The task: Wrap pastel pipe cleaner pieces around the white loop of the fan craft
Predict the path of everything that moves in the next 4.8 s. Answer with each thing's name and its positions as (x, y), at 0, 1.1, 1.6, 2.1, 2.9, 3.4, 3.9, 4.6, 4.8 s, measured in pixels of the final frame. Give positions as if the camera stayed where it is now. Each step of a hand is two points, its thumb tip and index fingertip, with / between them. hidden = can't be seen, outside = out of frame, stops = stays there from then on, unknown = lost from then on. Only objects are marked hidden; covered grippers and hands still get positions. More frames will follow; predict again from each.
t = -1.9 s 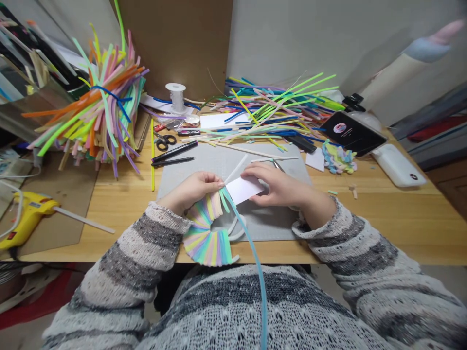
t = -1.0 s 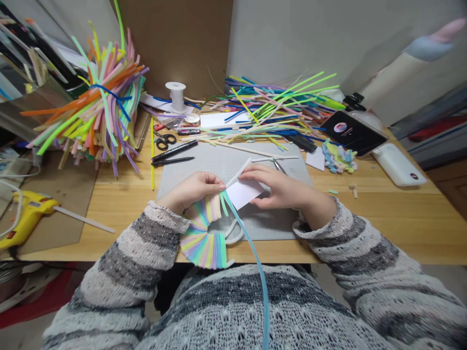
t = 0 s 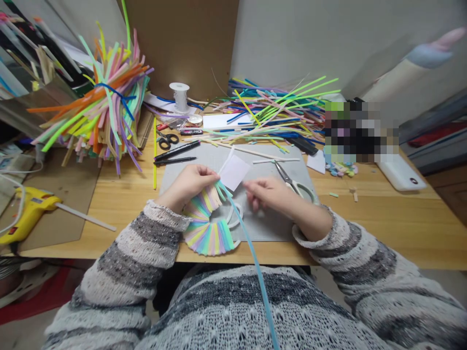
pastel pipe cleaner fan craft: (207, 227) (206, 225) (205, 226) (205, 225) (192, 242) stops
small white card: (234, 172) (232, 167) (234, 168) (233, 166) (243, 205) (236, 196) (237, 196) (229, 197) (229, 198)
light blue pipe cleaner: (255, 261) (272, 209) (271, 210) (271, 209) (278, 206) hidden hidden (224, 189) (223, 189)
left hand: (222, 179)/(217, 182) (220, 175)/(213, 177) (220, 175)/(214, 176) (219, 174)/(213, 176) (223, 200)/(223, 201) (218, 194)/(220, 196) (219, 195)/(221, 197) (218, 194)/(217, 195) (218, 195)/(217, 196)
right hand: (241, 184)/(248, 197) (238, 190)/(242, 197) (236, 192)/(240, 199) (238, 191)/(241, 199) (232, 198)/(235, 201) (225, 186)/(229, 188) (224, 188)/(227, 192) (229, 192)/(227, 193) (228, 191)/(226, 192)

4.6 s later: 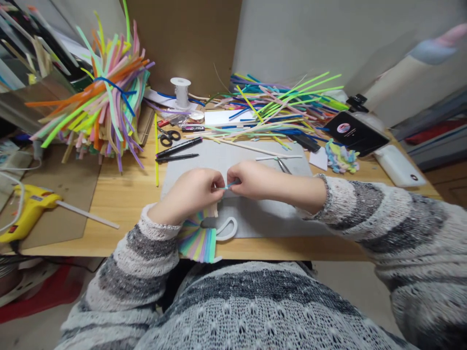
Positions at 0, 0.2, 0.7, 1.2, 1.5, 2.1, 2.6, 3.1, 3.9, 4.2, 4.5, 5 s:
pastel pipe cleaner fan craft: (198, 238) (198, 238) (198, 238) (198, 239) (199, 239) (200, 234) (201, 235) (205, 217) (205, 231) stops
small white card: (233, 193) (234, 194) (237, 192) (241, 190) (244, 189) (243, 185) (240, 181) (237, 163) (247, 193) (242, 186) hidden hidden
light blue pipe cleaner: (228, 186) (227, 186) (226, 184) (227, 190) (228, 192) (225, 189) (221, 194) (226, 181) (233, 185) (231, 181) (229, 181) (230, 186)
left hand: (222, 191)/(221, 191) (222, 192)/(221, 193) (221, 191)/(221, 193) (221, 191)/(221, 193) (221, 190)/(221, 192) (225, 188)/(225, 188) (226, 182)/(222, 187) (221, 165)/(215, 171) (231, 188)/(229, 190) (228, 185)/(225, 187) stops
right hand: (234, 189)/(231, 190) (233, 187)/(231, 189) (229, 187)/(231, 188) (234, 194)/(233, 199) (233, 203)/(232, 204) (228, 197)/(231, 202) (228, 196)/(230, 200) (232, 188)/(236, 192) (240, 184)/(242, 190) (235, 177)/(234, 182) (231, 177)/(230, 180) (234, 190)/(235, 193)

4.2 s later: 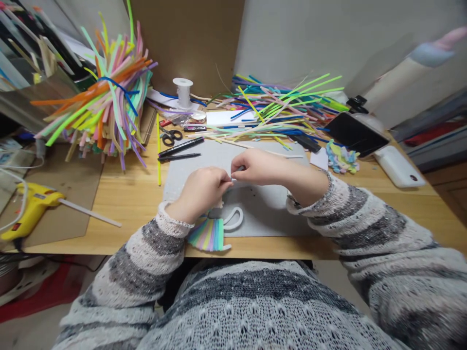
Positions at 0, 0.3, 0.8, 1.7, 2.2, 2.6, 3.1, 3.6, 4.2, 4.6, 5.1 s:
light blue pipe cleaner: (233, 180) (231, 180) (232, 185) (233, 192) (229, 185) stops
right hand: (237, 176)/(236, 181) (233, 176)/(231, 179) (235, 188)/(237, 192) (228, 190)/(232, 183) (227, 191)/(233, 184) (230, 190)/(232, 185) (231, 189)/(235, 186) stops

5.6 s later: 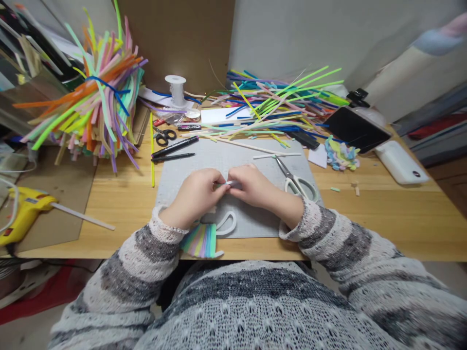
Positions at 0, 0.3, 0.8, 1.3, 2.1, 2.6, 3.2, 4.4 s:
pastel pipe cleaner fan craft: (199, 236) (200, 236) (201, 234) (201, 233) (204, 231) (209, 223) (213, 222) (215, 219)
small white card: hidden (234, 186) (233, 187) (236, 186) (242, 177) (248, 180) (251, 169) (251, 169)
light blue pipe cleaner: hidden hidden hidden hidden (229, 189) (226, 180) (226, 177) (224, 174)
left hand: (227, 186)/(222, 188) (225, 185)/(223, 190) (225, 185)/(223, 186) (229, 184)/(225, 185) (228, 179)/(222, 181) (225, 170)/(219, 173) (223, 168)/(218, 169) (220, 165)/(215, 167)
right hand: (227, 189)/(230, 188) (229, 190)/(230, 188) (238, 184)/(242, 186) (238, 184)/(239, 184) (243, 165)/(248, 168) (241, 172)/(239, 167) (225, 188)/(230, 191) (228, 182)/(230, 193)

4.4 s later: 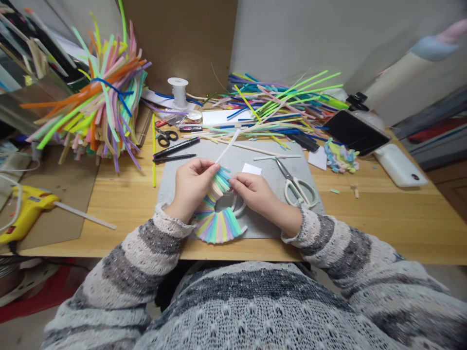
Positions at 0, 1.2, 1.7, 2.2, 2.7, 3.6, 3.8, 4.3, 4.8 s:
pastel pipe cleaner fan craft: (215, 220) (216, 224) (216, 227) (215, 230) (214, 234) stops
light blue pipe cleaner: (225, 175) (230, 180) (230, 183) (231, 186) (231, 188) (231, 181) stops
left hand: (221, 166)/(216, 168) (231, 176)/(225, 176) (231, 178)/(227, 178) (233, 182)/(229, 182) (231, 185)/(230, 184) (231, 187)/(229, 189) (232, 187)/(229, 189) (233, 186)/(229, 190) (235, 187)/(232, 187)
right hand: (229, 183)/(231, 193) (230, 180)/(233, 189) (230, 184)/(229, 183) (230, 185)/(229, 184) (232, 185)/(230, 187) (232, 180)/(235, 186) (232, 179)/(235, 184) stops

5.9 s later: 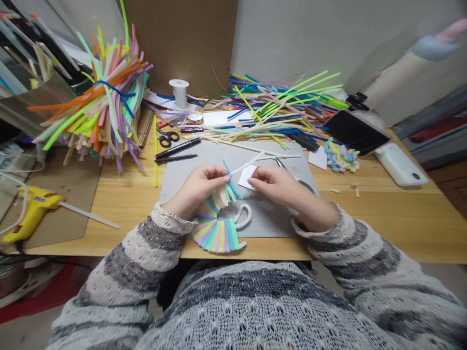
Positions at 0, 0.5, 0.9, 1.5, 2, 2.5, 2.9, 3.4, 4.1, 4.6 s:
light blue pipe cleaner: (231, 178) (225, 174) (225, 173) (223, 169) (228, 175) (233, 181) (235, 182) (237, 187) (238, 189) (239, 184)
scissors with pale green handles: (296, 181) (293, 187) (266, 219) (240, 213) (240, 212) (290, 188) stops
left hand: (233, 180)/(229, 179) (229, 171)/(223, 173) (226, 169)/(222, 169) (223, 172)/(223, 171) (226, 173)/(225, 173) (229, 174)/(224, 174) (235, 179)/(230, 177) (236, 182)/(230, 181) (236, 182)/(233, 179) (235, 183)/(236, 177)
right hand: (249, 180)/(253, 186) (292, 193)/(299, 192) (288, 219)/(251, 228) (250, 200)/(233, 222) (243, 207)/(236, 225) (288, 190)/(300, 198) (236, 180)/(234, 179) (232, 180)/(234, 179) (233, 179)/(236, 181) (236, 175)/(238, 176)

